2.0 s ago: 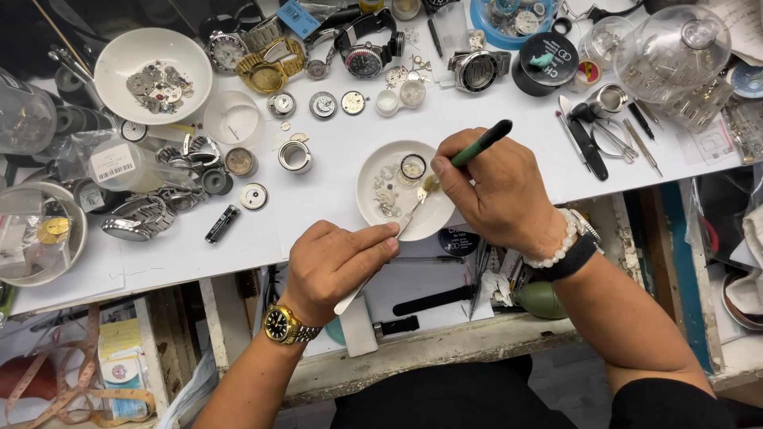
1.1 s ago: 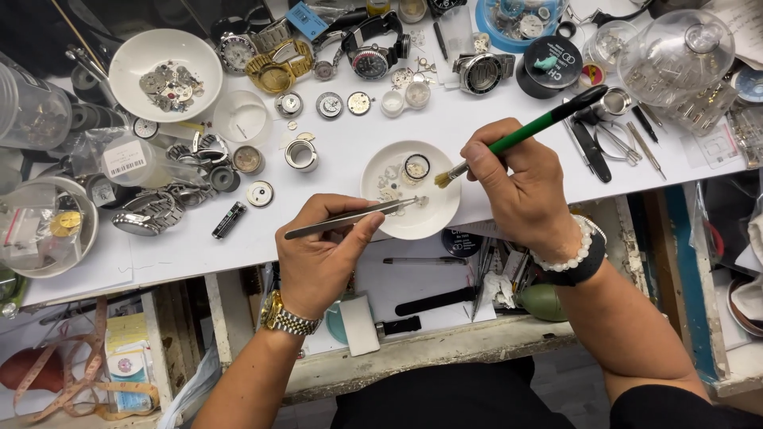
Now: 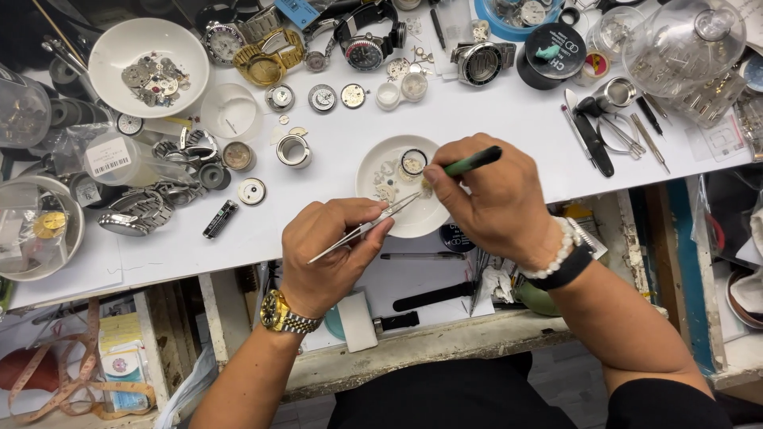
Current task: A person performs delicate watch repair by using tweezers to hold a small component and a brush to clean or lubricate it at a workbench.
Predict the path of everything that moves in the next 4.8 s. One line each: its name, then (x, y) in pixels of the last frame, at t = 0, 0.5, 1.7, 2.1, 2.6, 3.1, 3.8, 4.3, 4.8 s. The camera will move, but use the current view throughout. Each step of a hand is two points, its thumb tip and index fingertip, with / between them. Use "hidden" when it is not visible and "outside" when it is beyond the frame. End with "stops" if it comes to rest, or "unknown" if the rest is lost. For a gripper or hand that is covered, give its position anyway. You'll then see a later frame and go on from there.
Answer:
green-handled brush: (463, 167) (458, 155) (468, 167) (465, 164) (480, 179) (486, 185) (487, 151) (454, 156) (455, 159)
right hand: (426, 165)/(432, 170) (425, 167)/(420, 170) (430, 170)/(427, 165) (423, 170)/(422, 168) (442, 174)/(438, 180) (443, 184)/(433, 187) (447, 154)/(443, 160) (423, 156)/(424, 159) (424, 160)/(424, 162)

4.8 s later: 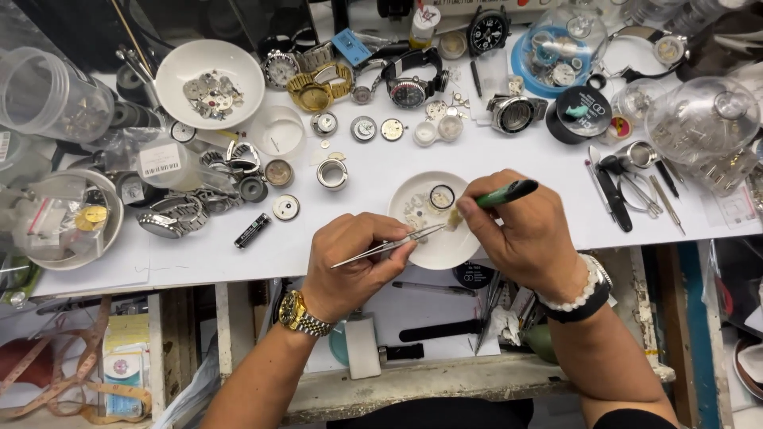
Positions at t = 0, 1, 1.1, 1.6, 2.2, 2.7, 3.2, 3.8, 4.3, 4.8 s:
green-handled brush: (491, 200) (487, 209) (488, 203) (492, 198) (491, 201) (541, 191) (493, 201) (530, 202) (506, 214) (496, 210)
right hand: (462, 197)/(461, 199) (454, 211)/(447, 210) (460, 197)/(459, 198) (463, 198)/(459, 198) (458, 202)/(449, 204) (490, 194)/(482, 195) (462, 201)/(461, 204) (485, 197)/(482, 200) (468, 210)/(467, 212) (461, 210)/(459, 214)

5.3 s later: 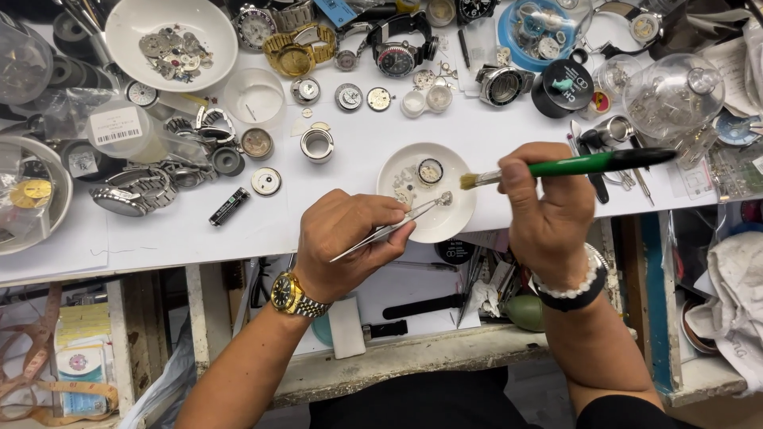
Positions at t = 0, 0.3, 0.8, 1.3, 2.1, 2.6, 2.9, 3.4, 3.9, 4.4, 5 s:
steel tweezers: (385, 231) (388, 233) (386, 231) (387, 230) (361, 233) (378, 233) (371, 235) (373, 228) (373, 236) (386, 241) (395, 257)
green-handled brush: (568, 167) (546, 173) (493, 174) (507, 175) (553, 194) (556, 194) (555, 193) (556, 193) (517, 208) (540, 198) (516, 196)
small silver watch plate: (446, 199) (446, 200) (441, 203) (443, 202) (440, 168) stops
tiny watch gear: hidden hidden hidden hidden hidden hidden hidden (434, 193) (446, 206) stops
left hand: (411, 220)/(403, 216) (414, 223)/(407, 221) (414, 221)/(404, 218) (415, 220)/(405, 217) (388, 222)/(382, 215) (403, 225)/(400, 216) (398, 222)/(394, 213) (399, 216)/(396, 211) (399, 223)/(397, 218) (409, 232)/(410, 222) (411, 244)/(417, 243)
right hand: (514, 160)/(501, 166) (493, 167)/(485, 169) (458, 176)/(451, 180) (472, 173)/(466, 180) (513, 182)/(499, 180) (515, 183)/(502, 181) (515, 183)/(501, 181) (515, 183)/(500, 181) (475, 193)/(468, 186) (497, 185)/(489, 180) (477, 187)/(467, 186)

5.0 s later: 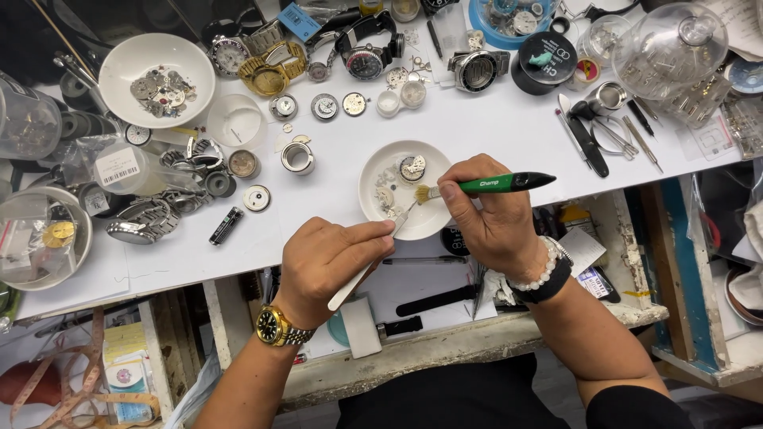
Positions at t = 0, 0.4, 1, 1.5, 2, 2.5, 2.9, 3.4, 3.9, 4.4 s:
steel tweezers: (370, 259) (372, 258) (374, 264) (375, 264) (373, 263) (380, 260) (380, 258) (349, 217) (366, 251) (378, 254)
green-handled brush: (486, 185) (488, 244) (469, 254) (469, 253) (499, 240) (500, 222) (508, 217) (527, 205) (503, 222) (507, 209)
left hand: (384, 245)/(390, 243) (389, 250)/(389, 243) (391, 259)/(397, 248) (394, 259)/(397, 248) (393, 252)/(393, 243) (392, 260)/(399, 246) (396, 254)/(399, 244) (376, 215)/(358, 201) (386, 242)/(386, 235) (390, 251)/(396, 242)
right hand: (445, 181)/(437, 181) (448, 222)/(444, 207) (439, 232)/(437, 215) (439, 232)/(437, 215) (457, 215)/(457, 198) (462, 207)/(455, 197) (470, 200)/(461, 191) (487, 187)/(476, 179) (461, 205)/(454, 195) (469, 195)/(460, 186)

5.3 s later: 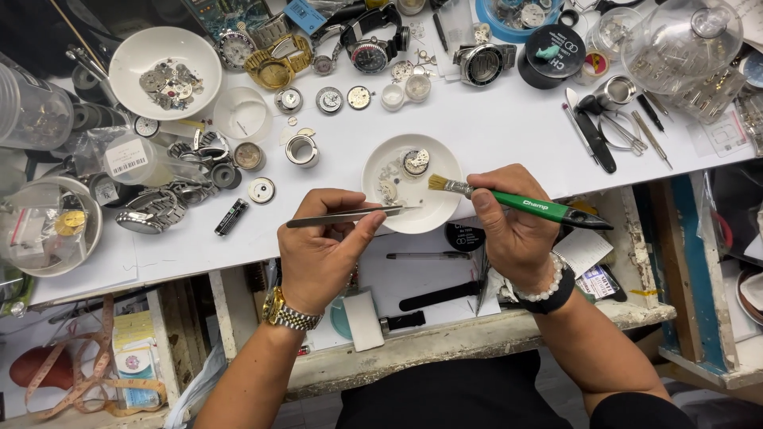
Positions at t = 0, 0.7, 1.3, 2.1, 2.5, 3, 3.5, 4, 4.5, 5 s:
steel tweezers: (352, 216) (372, 229) (374, 229) (370, 229) (372, 225) (370, 227) (371, 227) (371, 228) (361, 217) (363, 224)
green-handled brush: (521, 204) (509, 205) (449, 165) (485, 142) (455, 164) (457, 159) (454, 159) (457, 161) (502, 224) (479, 246)
left hand: (381, 215)/(361, 202) (395, 218)/(389, 209) (395, 217)/(391, 208) (392, 215)/(385, 213) (396, 213)/(389, 209) (393, 213)/(386, 209) (395, 213)/(388, 210) (396, 213)/(387, 210) (388, 209)/(378, 203) (391, 211)/(382, 210)
right hand: (483, 187)/(473, 178) (470, 188)/(460, 177) (424, 166)/(422, 161) (445, 154)/(443, 157) (428, 167)/(428, 168) (426, 172)/(419, 173) (429, 163)/(428, 162) (427, 170)/(423, 173) (470, 211)/(461, 191) (452, 227)/(449, 213)

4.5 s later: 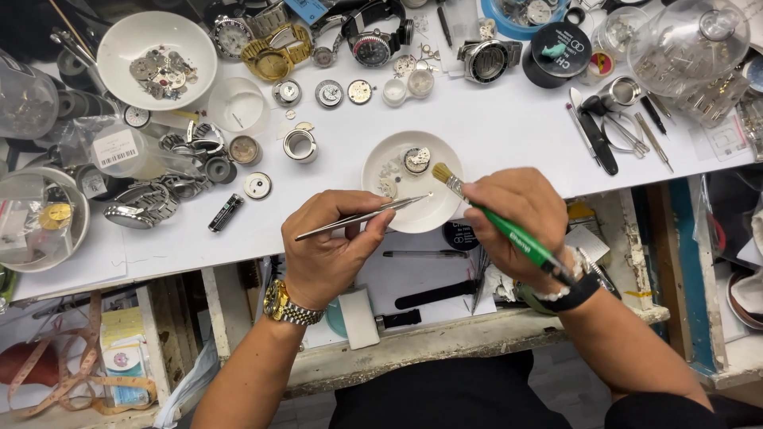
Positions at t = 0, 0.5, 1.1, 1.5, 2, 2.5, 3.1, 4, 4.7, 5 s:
green-handled brush: (504, 226) (481, 248) (546, 189) (464, 159) (484, 166) (485, 173) (501, 163) (493, 187) (526, 179) (557, 182)
right hand: (473, 213)/(463, 192) (454, 228)/(451, 214) (496, 178)/(480, 169) (428, 164)/(431, 164) (445, 165)/(443, 168) (443, 173)/(440, 179) (459, 166)/(454, 172) (451, 180)/(445, 184) (481, 172)/(467, 178) (512, 167)/(492, 168)

